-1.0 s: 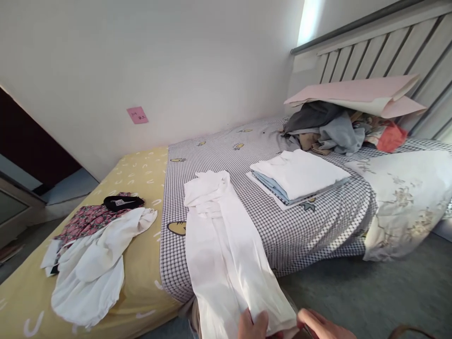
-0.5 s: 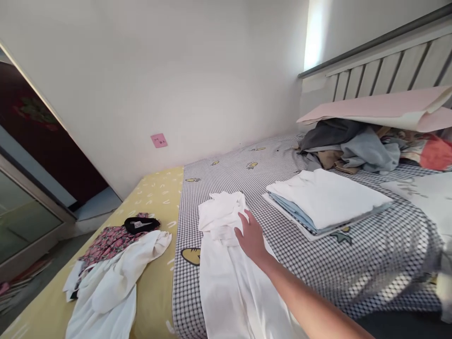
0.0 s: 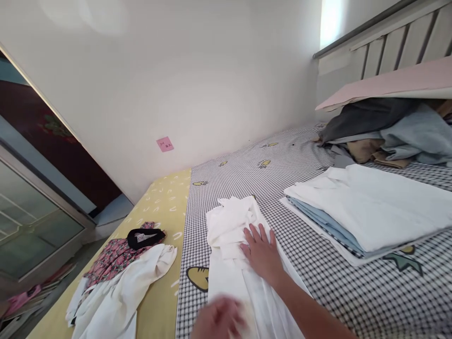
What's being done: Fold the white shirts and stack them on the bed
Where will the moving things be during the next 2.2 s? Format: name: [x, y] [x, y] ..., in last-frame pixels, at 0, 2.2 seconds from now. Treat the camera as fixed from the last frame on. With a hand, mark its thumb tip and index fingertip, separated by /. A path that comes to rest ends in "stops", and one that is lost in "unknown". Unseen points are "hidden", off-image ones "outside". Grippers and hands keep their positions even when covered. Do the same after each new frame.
white long-sleeved shirt: [244, 278] [245, 288]
left hand: [226, 291]/[229, 289] outside
right hand: [243, 243]/[245, 229] [254, 233]/[253, 225]

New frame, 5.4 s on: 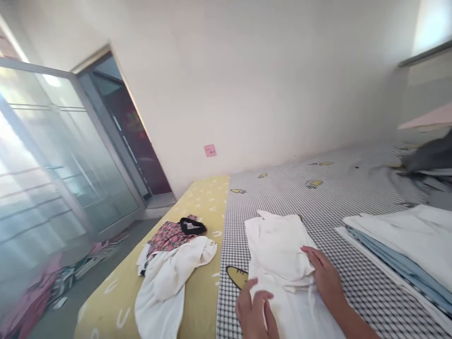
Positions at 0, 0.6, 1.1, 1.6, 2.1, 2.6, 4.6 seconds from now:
white long-sleeved shirt: [288, 287] outside outside outside outside stops
right hand: [307, 251]/[300, 248] [356, 287]/[342, 273] outside outside outside outside outside

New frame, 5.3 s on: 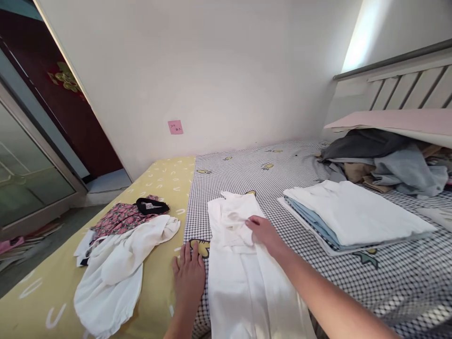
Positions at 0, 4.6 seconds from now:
left hand: [196, 258]/[195, 243] [231, 238]/[234, 219]
right hand: [246, 223]/[248, 228] [237, 243]/[238, 221]

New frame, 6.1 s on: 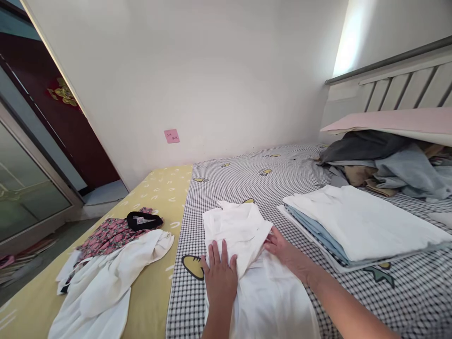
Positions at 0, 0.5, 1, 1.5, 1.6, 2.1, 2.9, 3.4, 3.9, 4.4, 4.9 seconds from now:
white long-sleeved shirt: [254, 275] [255, 274] [254, 274] [252, 277] [252, 277] [248, 275] [246, 278] [249, 279] [251, 282] [255, 289] [257, 305]
left hand: [230, 257]/[223, 241] [221, 256]/[215, 241] [222, 256]/[221, 246] [205, 260]/[213, 261] [198, 252]/[202, 250] [213, 234]/[213, 238] [212, 247]/[212, 253] [221, 247]/[229, 236] [241, 264]/[241, 247] [238, 259]/[238, 244] [205, 279]/[209, 260]
right hand: [264, 239]/[257, 225] [259, 215]/[256, 211] [286, 226]/[280, 218] [286, 245]/[277, 240] [286, 245]/[277, 240] [287, 245]/[277, 240] [283, 238]/[278, 241] [287, 247]/[285, 250] stops

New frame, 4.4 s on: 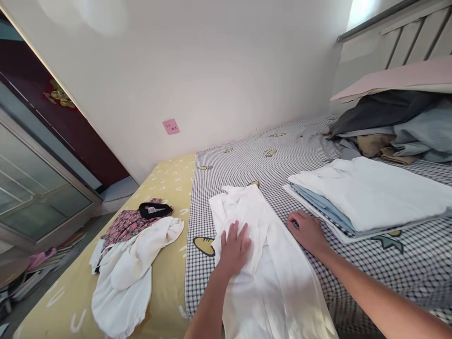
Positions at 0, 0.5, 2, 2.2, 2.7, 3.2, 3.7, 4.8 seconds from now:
white long-sleeved shirt: [263, 262] [265, 275] [265, 275] [265, 275] [265, 275] [263, 279] [264, 286] [253, 253]
left hand: [244, 237]/[243, 224] [214, 256]/[217, 240] [238, 264]/[240, 248] [222, 311]/[234, 295] outside outside outside [236, 270]/[229, 262]
right hand: [289, 221]/[290, 225] [290, 221]/[291, 226] [289, 220]/[289, 221] [307, 222]/[302, 218] outside outside outside [288, 252]/[289, 260]

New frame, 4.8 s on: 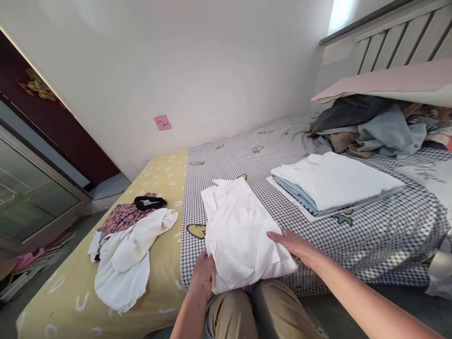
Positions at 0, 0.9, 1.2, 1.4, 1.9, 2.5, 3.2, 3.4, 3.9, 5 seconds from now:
white long-sleeved shirt: [240, 237] [243, 252] [239, 234] [239, 232] [246, 234] [245, 237] [243, 238] [244, 238] [244, 239] [252, 267]
left hand: [224, 248]/[219, 244] [229, 288]/[222, 288] [216, 237]/[211, 233] [213, 238]/[210, 234] [218, 234]/[218, 231] unknown
right hand: [266, 231]/[268, 239] [283, 283]/[291, 285] [263, 215]/[261, 213] [265, 221]/[267, 213] [281, 223]/[282, 206] [270, 224]/[268, 219] [269, 223]/[266, 209] [271, 221]/[267, 207] [274, 232]/[274, 232] [351, 304]/[333, 294]

